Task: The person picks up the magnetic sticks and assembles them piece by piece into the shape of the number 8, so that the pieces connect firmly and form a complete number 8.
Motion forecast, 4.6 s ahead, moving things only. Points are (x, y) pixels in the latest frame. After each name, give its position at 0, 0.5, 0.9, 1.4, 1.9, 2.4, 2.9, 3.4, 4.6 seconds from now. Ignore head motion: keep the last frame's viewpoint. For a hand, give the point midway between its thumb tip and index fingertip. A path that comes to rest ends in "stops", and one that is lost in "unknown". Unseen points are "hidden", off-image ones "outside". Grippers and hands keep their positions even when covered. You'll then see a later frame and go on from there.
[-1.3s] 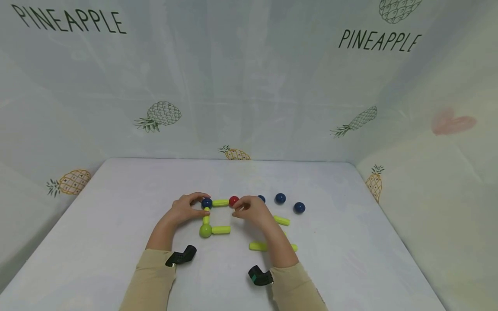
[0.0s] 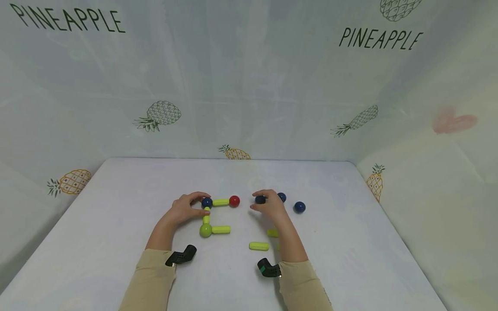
dark blue magnetic ball: (260, 200) (261, 201) (258, 202) (247, 204) (241, 211) (239, 217) (237, 222) (237, 226) (236, 229)
right hand: (253, 203) (253, 206) (253, 205) (243, 210) (237, 217) (235, 223) (233, 227) (234, 232) (251, 235)

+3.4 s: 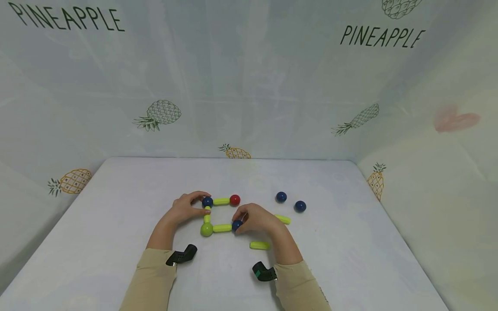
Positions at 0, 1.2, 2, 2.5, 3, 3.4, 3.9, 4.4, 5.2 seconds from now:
lime green magnetic stick: (260, 245) (260, 245) (260, 246) (259, 245) (254, 235) (247, 222) (239, 212) stops
right hand: (234, 231) (252, 234) (255, 248) (254, 249) (249, 238) (243, 224) (234, 211) stops

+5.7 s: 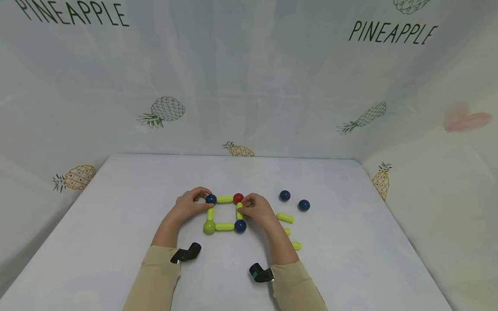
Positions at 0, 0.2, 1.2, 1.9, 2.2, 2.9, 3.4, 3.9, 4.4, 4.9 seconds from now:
magnetic stick and ball assembly: (223, 213) (224, 213) (225, 213) (225, 213) (226, 213) (232, 208) (239, 204) stops
lime green magnetic stick: (225, 227) (225, 227) (225, 227) (225, 227) (225, 226) (235, 221) (243, 216) (246, 213) stops
dark blue magnetic ball: (240, 225) (240, 225) (240, 225) (240, 225) (241, 226) (249, 218) (256, 212) (259, 209) stops
lime green magnetic stick: (240, 211) (239, 211) (239, 212) (239, 212) (240, 211) (246, 205) (251, 200) stops
lime green magnetic stick: (285, 218) (285, 218) hidden (284, 219) (285, 219) (280, 219) (270, 222) (259, 226) (246, 229) (239, 232)
left hand: (211, 201) (211, 201) (207, 209) (209, 221) (210, 222) (221, 221) (229, 217) (234, 213) (234, 209) (232, 207)
right hand: (240, 209) (240, 209) (262, 209) (279, 217) (281, 224) (279, 221) (268, 223) (258, 226) (245, 230) (238, 234)

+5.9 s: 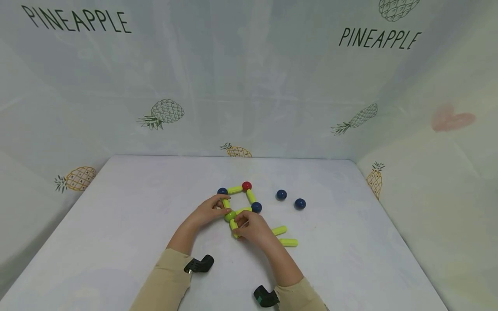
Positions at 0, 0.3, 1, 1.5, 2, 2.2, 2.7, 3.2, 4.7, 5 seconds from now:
dark blue magnetic ball: (300, 204) (300, 204) (300, 204) (300, 204) (301, 204) (301, 204) (301, 203) (296, 205) (253, 220) (248, 223)
right hand: (234, 230) (241, 227) (269, 215) (289, 209) (301, 206) (301, 205) (300, 205) (296, 208) (251, 223) (246, 226)

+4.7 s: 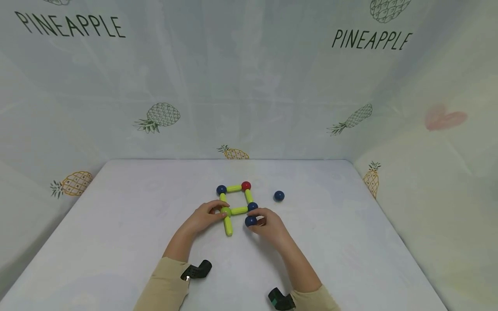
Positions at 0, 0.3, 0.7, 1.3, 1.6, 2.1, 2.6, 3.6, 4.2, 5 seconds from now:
dark blue magnetic ball: (251, 221) (246, 225) (240, 229) (235, 237) (234, 239) (233, 239) (230, 237) stops
lime green magnetic stick: (276, 232) (276, 232) (276, 232) (276, 232) (276, 232) (276, 232) (276, 232) (275, 230) (258, 235) (245, 233)
right hand: (249, 224) (243, 228) (238, 233) (233, 242) (233, 243) (238, 238) (262, 226) (276, 236) (256, 241) (244, 238)

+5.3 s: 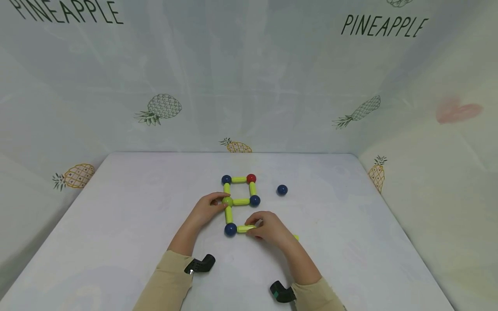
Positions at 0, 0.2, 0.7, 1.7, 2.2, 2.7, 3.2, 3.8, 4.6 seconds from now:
dark blue magnetic ball: (282, 190) (282, 190) (282, 190) (282, 190) (282, 190) (281, 189) (279, 188) (276, 197) (269, 209)
right hand: (246, 233) (244, 233) (243, 234) (255, 221) (276, 199) (280, 194) (277, 193) (277, 203) (269, 215)

